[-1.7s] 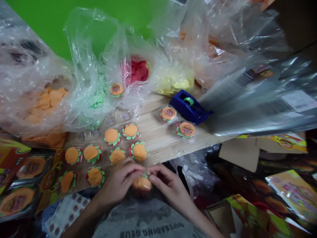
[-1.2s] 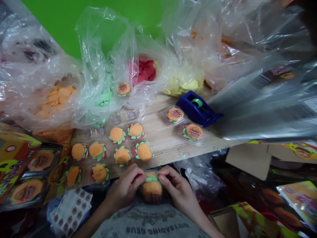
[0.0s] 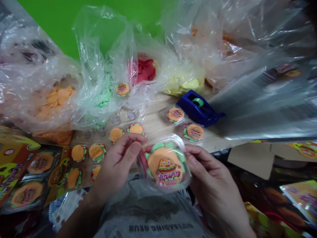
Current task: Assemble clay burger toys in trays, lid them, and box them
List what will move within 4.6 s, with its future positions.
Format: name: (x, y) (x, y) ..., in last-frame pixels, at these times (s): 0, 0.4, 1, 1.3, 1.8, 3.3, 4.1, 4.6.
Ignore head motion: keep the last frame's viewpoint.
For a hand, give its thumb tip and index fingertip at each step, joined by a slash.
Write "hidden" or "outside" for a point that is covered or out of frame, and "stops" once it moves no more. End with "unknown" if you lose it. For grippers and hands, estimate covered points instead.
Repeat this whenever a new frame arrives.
clay burger in clear clamshell tray: (165, 165) (161, 155) (161, 129) (158, 125) stops
clay burger in clear clamshell tray: (143, 151) (143, 151) (143, 151) (143, 151) (145, 151) (163, 157) (148, 162) (150, 159)
left hand: (138, 141)/(144, 143) (144, 155)/(152, 147) (129, 119)/(135, 117) (131, 115)/(131, 113) (132, 115)/(131, 109) (146, 183)/(151, 132) (170, 200)/(161, 143) (168, 178)/(161, 154)
right hand: (185, 155)/(177, 150) (188, 150)/(184, 148) (178, 132)/(178, 132) (160, 147)/(159, 146) (148, 143)/(149, 146) (182, 143)/(178, 141) (164, 136)/(138, 137) (161, 134)/(140, 136)

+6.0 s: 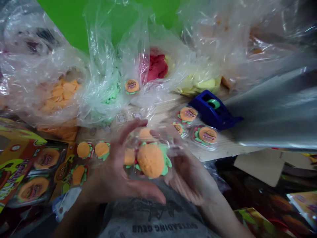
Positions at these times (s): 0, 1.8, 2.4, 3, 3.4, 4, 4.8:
clay burger in clear clamshell tray: (152, 160) (155, 171) (157, 165) (149, 169) (147, 174) (147, 187) (147, 191)
left hand: (160, 198)/(143, 124) (126, 158)/(140, 146) (132, 157)/(134, 144) (129, 157)/(135, 154) (138, 159)/(142, 159) (136, 178)/(140, 182) (139, 180)/(144, 182)
right hand: (171, 133)/(149, 132) (178, 148)/(159, 137) (194, 145)/(162, 136) (168, 157)/(157, 150) (160, 167)/(154, 163) (156, 184)/(149, 180) (157, 184)/(152, 187)

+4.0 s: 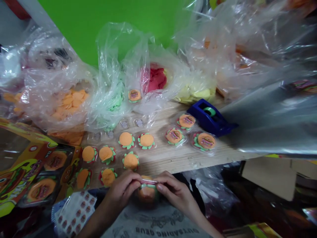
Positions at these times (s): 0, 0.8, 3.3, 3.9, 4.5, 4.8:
clay burger in clear clamshell tray: (148, 189) (148, 193) (153, 183) (160, 168) (169, 168) (178, 161)
left hand: (138, 181)/(142, 185) (140, 182)/(145, 186) (150, 164)/(150, 170) (140, 158)/(145, 152) (137, 124)/(139, 120) (142, 121)/(145, 121)
right hand: (157, 186)/(150, 183) (157, 186)/(153, 190) (165, 180)/(162, 181) (177, 178)/(176, 176) (183, 175)/(184, 179) (190, 171)/(190, 172)

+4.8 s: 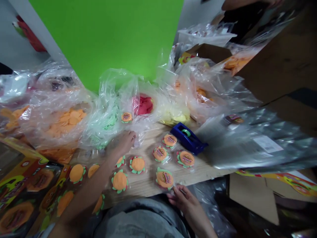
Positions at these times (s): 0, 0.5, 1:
left hand: (134, 139)/(136, 140) (136, 137)/(134, 139) (132, 131)/(133, 131)
right hand: (174, 188)/(175, 190) (190, 178)/(188, 170) (151, 152)/(140, 151)

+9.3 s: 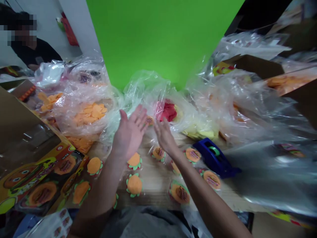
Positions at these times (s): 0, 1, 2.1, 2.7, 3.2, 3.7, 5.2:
clay burger in clear clamshell tray: (134, 184) (134, 184) (179, 183) (172, 172) (169, 185) (165, 181) (171, 175)
left hand: (134, 116)/(147, 108) (137, 143)/(135, 140) (142, 144)/(142, 134) (143, 168)/(145, 142) (169, 194)/(167, 168) (173, 209)/(166, 163) (147, 188)/(158, 175)
right hand: (151, 127)/(147, 118) (141, 174)/(140, 177) (187, 168)/(187, 176) (183, 163)/(168, 158) (177, 169)/(161, 163) (170, 170)/(162, 161) (181, 164)/(170, 150)

